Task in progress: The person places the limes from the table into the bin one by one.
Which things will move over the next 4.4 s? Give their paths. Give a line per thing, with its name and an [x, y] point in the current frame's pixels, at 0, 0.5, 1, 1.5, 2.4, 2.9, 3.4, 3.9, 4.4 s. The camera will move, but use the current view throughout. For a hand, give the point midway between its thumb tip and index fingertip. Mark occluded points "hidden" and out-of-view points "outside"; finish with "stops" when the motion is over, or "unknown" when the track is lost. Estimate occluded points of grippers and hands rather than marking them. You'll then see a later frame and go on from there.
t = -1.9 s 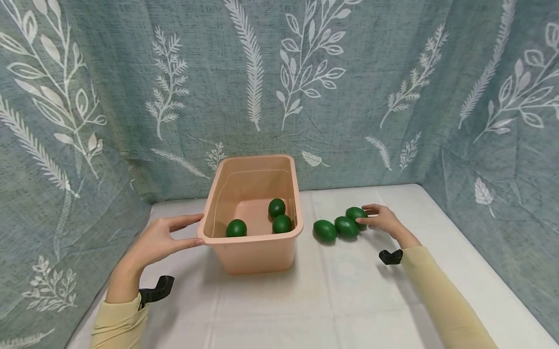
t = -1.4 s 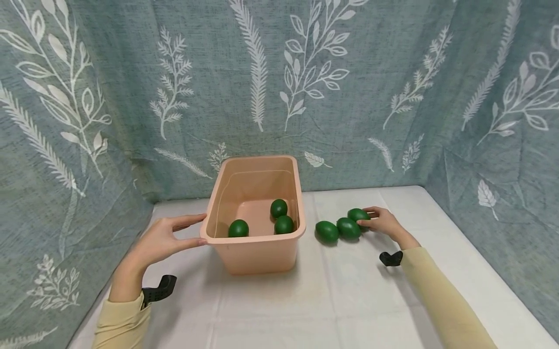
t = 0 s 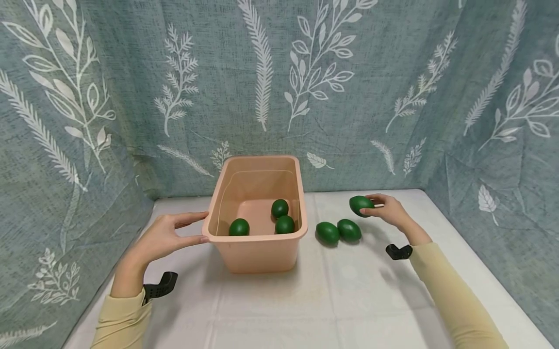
green lime: [362, 206] [349, 191] [331, 182] [301, 183] [280, 205] stops
right hand: [349, 202] [337, 189] [319, 180] [290, 180] [291, 173] [317, 179] [332, 197] [338, 215] [336, 224]

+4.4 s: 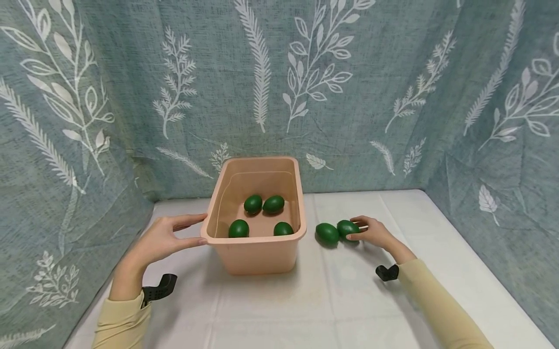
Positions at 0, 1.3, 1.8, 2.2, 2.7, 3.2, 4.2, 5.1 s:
green lime: [348, 231] [350, 220] [345, 208] [336, 197] [320, 187] [298, 183] [266, 228] [266, 228]
right hand: [335, 225] [337, 216] [332, 204] [324, 194] [307, 183] [287, 179] [299, 178] [312, 228]

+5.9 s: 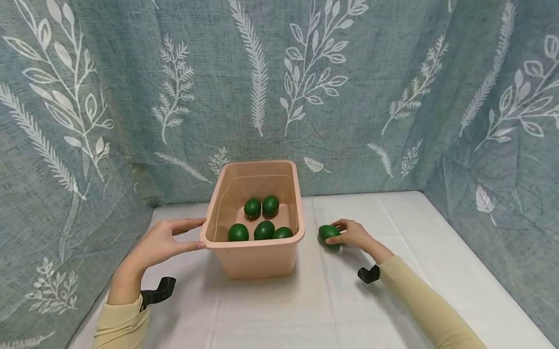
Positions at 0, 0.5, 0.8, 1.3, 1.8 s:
green lime: [329, 236] [333, 231] [333, 223] [328, 207] [319, 187]
right hand: [316, 231] [319, 226] [319, 219] [315, 203] [305, 185]

